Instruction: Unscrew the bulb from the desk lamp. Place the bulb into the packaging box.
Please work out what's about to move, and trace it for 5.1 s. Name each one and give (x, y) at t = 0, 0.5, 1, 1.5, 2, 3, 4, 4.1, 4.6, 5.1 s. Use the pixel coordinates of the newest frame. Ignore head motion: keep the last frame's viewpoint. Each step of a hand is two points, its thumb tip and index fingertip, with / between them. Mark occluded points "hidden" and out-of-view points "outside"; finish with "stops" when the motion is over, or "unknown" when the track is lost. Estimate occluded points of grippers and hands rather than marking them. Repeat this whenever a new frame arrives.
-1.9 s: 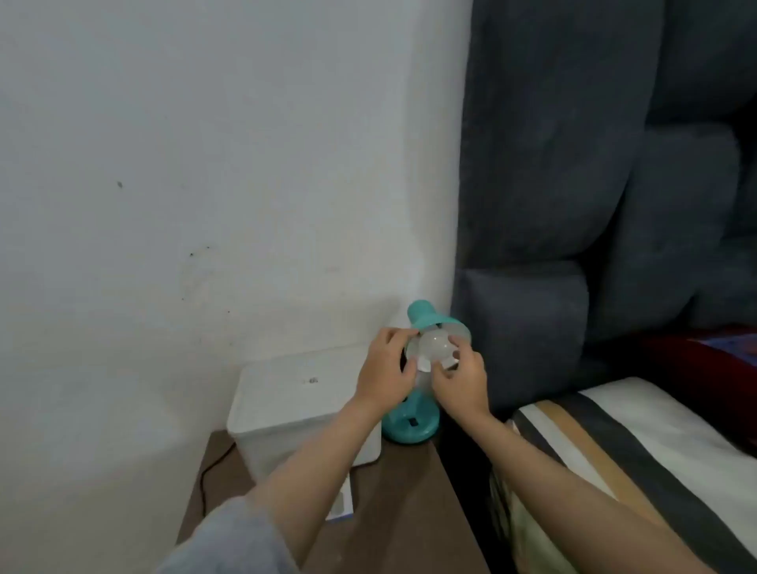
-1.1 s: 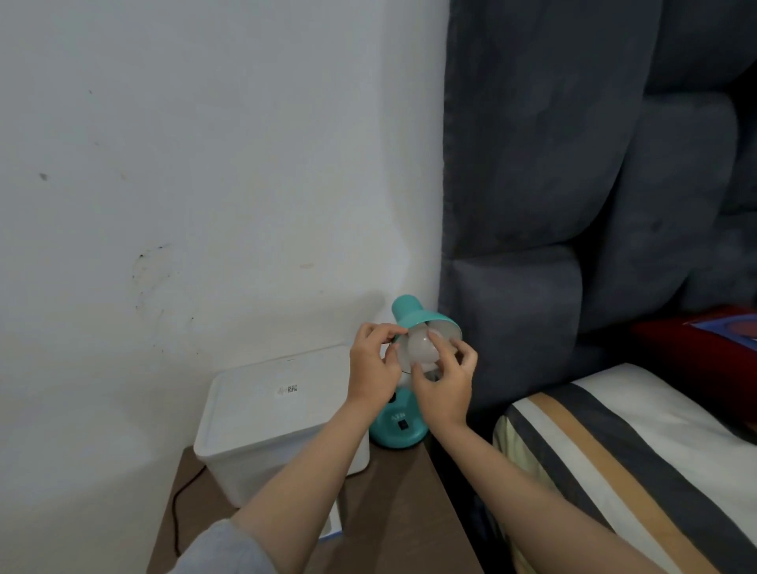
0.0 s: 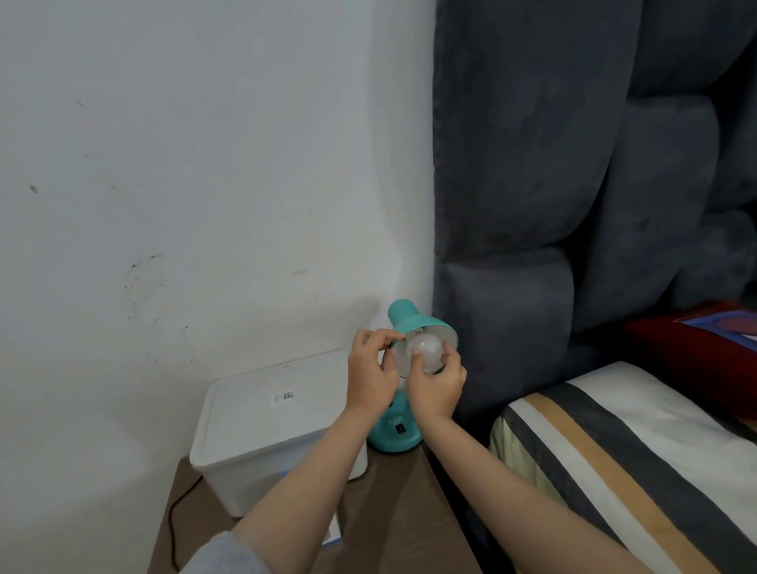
white light bulb: (425, 350) (419, 351) (420, 353) (422, 353) (423, 355) (424, 357) outside outside outside outside
blue and white bulb packaging box: (332, 529) (332, 529) (332, 529) (332, 529) (332, 529) (332, 529) (332, 529) (332, 529) (305, 514) (304, 512)
left hand: (387, 353)/(402, 336) (387, 353)/(401, 336) (390, 353)/(403, 337) (391, 352)/(403, 337) (391, 352)/(404, 337) (388, 353)/(402, 337) (315, 466)/(312, 444) (307, 487)/(300, 464) (304, 501)/(294, 482) (302, 501)/(288, 479)
right hand: (415, 350)/(445, 340) (410, 365)/(431, 338) (405, 360)/(434, 339) (408, 351)/(446, 341) (414, 346)/(448, 341) (409, 354)/(440, 349) (370, 471)/(399, 457) (364, 487)/(391, 476) (350, 512)/(372, 506) (340, 500)/(362, 481)

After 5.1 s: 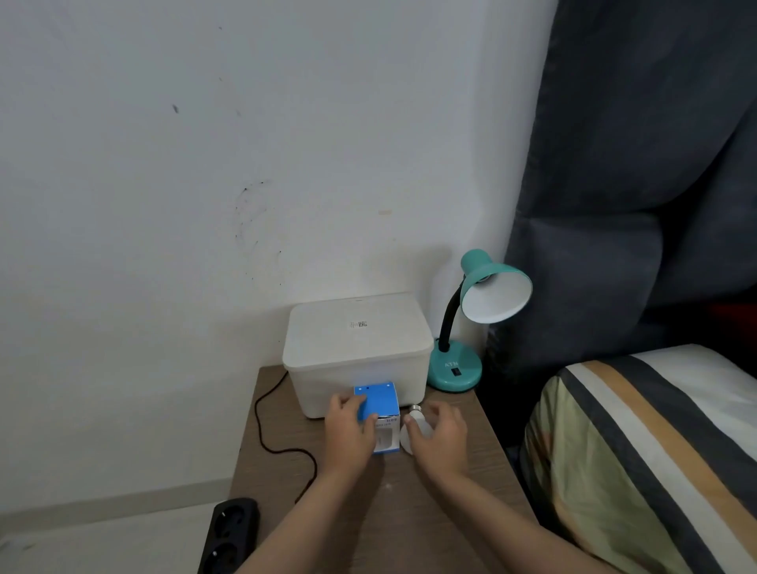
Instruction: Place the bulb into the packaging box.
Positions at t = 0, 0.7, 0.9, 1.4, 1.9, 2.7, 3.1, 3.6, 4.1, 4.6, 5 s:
white light bulb: (415, 431) hidden hidden hidden (434, 433) stops
white light bulb: hidden hidden (374, 414) (374, 414) (374, 412) (409, 394) (410, 401) (422, 399) (434, 397) (447, 395) (524, 334)
blue and white bulb packaging box: (380, 417) (378, 424) (375, 430) (374, 426) (378, 431) (375, 427) (374, 428) (375, 429) (374, 427) (378, 429) (388, 443)
left hand: (374, 410)/(361, 392) (373, 422)/(361, 397) (372, 426)/(357, 395) (374, 427)/(358, 378) (375, 439)/(359, 383) (373, 433)/(355, 384) (374, 431)/(362, 393) (370, 431)/(360, 403) (371, 428)/(363, 415) (382, 396)/(376, 371) (444, 339)/(441, 314)
right hand: (405, 416)/(424, 406) (392, 429)/(387, 403) (391, 430)/(389, 386) (388, 419)/(391, 372) (368, 426)/(377, 399) (403, 367)/(404, 377) (387, 391)/(388, 384) (387, 413)/(387, 408) (384, 421)/(387, 417) (443, 374)/(451, 362) (505, 339)/(534, 317)

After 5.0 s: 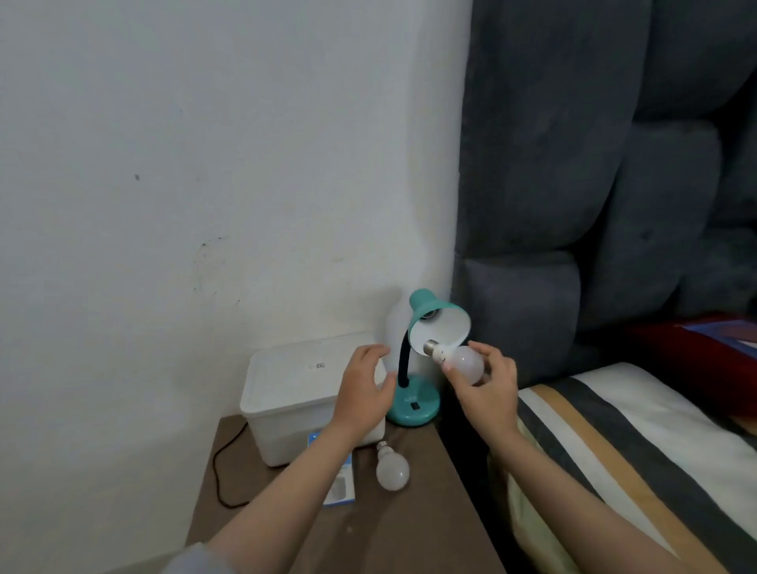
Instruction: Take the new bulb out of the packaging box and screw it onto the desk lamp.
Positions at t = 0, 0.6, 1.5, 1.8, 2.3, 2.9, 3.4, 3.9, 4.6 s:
white light bulb: (460, 361) (447, 330) stops
left hand: (392, 371)/(389, 348) (419, 325)/(428, 310) (414, 325)/(429, 312) stops
right hand: (445, 367)/(468, 345) (432, 336)/(451, 316) (431, 332)/(456, 317) (435, 334)/(456, 319) (434, 334)/(454, 321) (429, 340)/(450, 319) (430, 339)/(449, 319) (433, 334)/(455, 321) (430, 341)/(448, 319)

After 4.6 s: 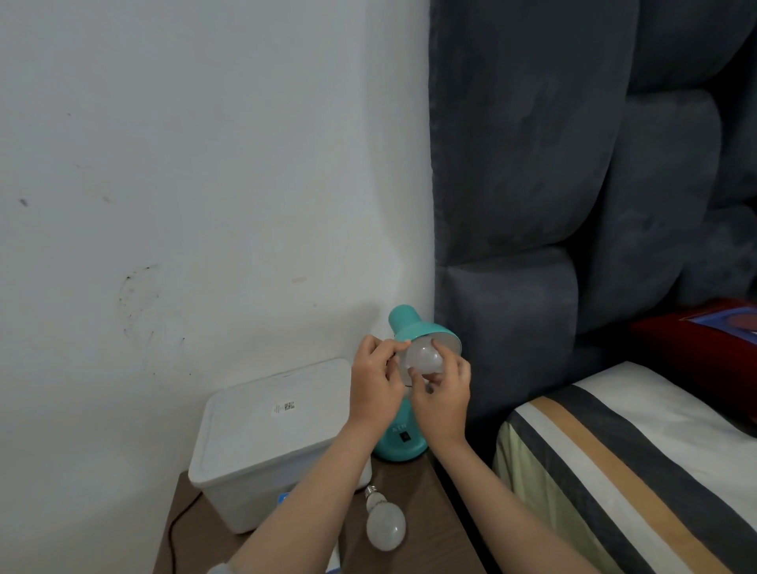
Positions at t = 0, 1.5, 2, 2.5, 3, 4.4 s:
left hand: (390, 361)/(408, 345) (391, 362)/(409, 345) (391, 361)/(407, 345) (393, 360)/(409, 346) (393, 363)/(410, 346) (317, 424)/(279, 397)
right hand: (412, 371)/(431, 343) (411, 372)/(432, 343) (410, 367)/(434, 346) (410, 362)/(437, 345) (407, 367)/(441, 341) (328, 435)/(354, 384)

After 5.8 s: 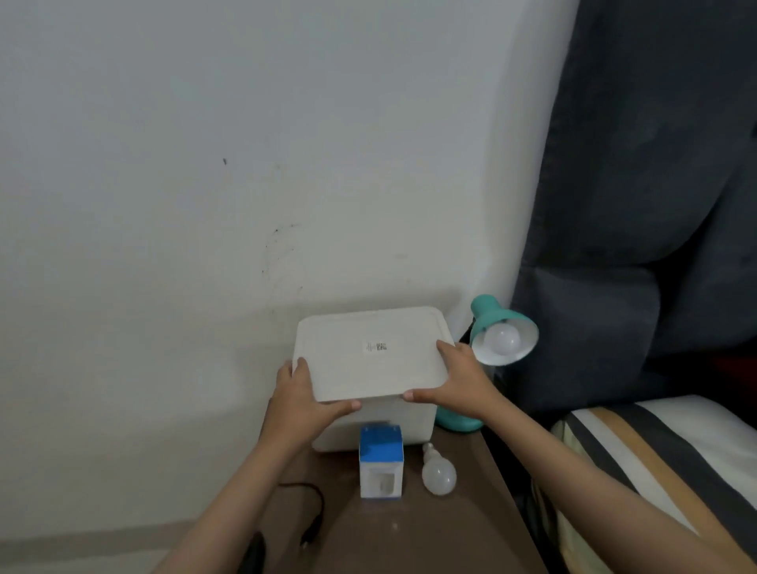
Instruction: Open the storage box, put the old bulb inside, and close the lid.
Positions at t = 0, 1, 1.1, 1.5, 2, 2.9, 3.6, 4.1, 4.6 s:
white light bulb: (438, 472) (438, 472) (438, 472) (443, 477) (450, 463) (387, 357) stops
white storage box lid: (374, 352) outside outside outside outside outside outside outside (412, 567)
left hand: (361, 401)/(318, 360) outside outside (362, 449)/(326, 419) (357, 389)/(310, 371) (359, 388)/(301, 372) (355, 384)/(295, 374) outside outside
right hand: (402, 394)/(438, 339) outside outside/(494, 569) (440, 490)/(453, 462) (439, 475)/(452, 445) (393, 364)/(397, 340) (397, 391)/(404, 359) outside/(475, 556) outside/(488, 571)

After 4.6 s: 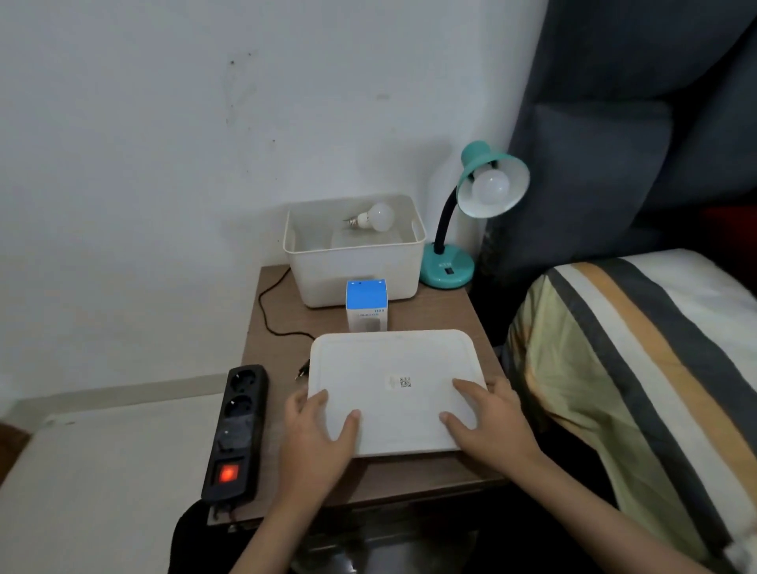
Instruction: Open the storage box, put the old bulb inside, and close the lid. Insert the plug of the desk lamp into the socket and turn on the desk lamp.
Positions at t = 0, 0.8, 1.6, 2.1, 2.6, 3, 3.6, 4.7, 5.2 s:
white storage box lid: (397, 388) (359, 226) (356, 231) (356, 227) (356, 221) stops
black lamp plug with cord: (304, 369) (304, 369) (304, 369) (304, 369) (304, 369) (311, 362) (283, 362) (247, 378) (250, 381)
left hand: (355, 410)/(327, 391) (321, 222)/(307, 228) (330, 230)/(301, 205) (336, 226)/(301, 202) (295, 299)/(275, 278) (263, 420)/(243, 399) (258, 413)/(230, 382) (259, 422)/(233, 389) (261, 425)/(236, 393)
right hand: (443, 412)/(456, 377) (387, 218)/(402, 211) (365, 223)/(382, 199) (359, 220)/(378, 198) (319, 290)/(319, 283) (297, 356)/(298, 356) (281, 350)/(271, 345) (236, 380)/(236, 371) (241, 383)/(240, 372)

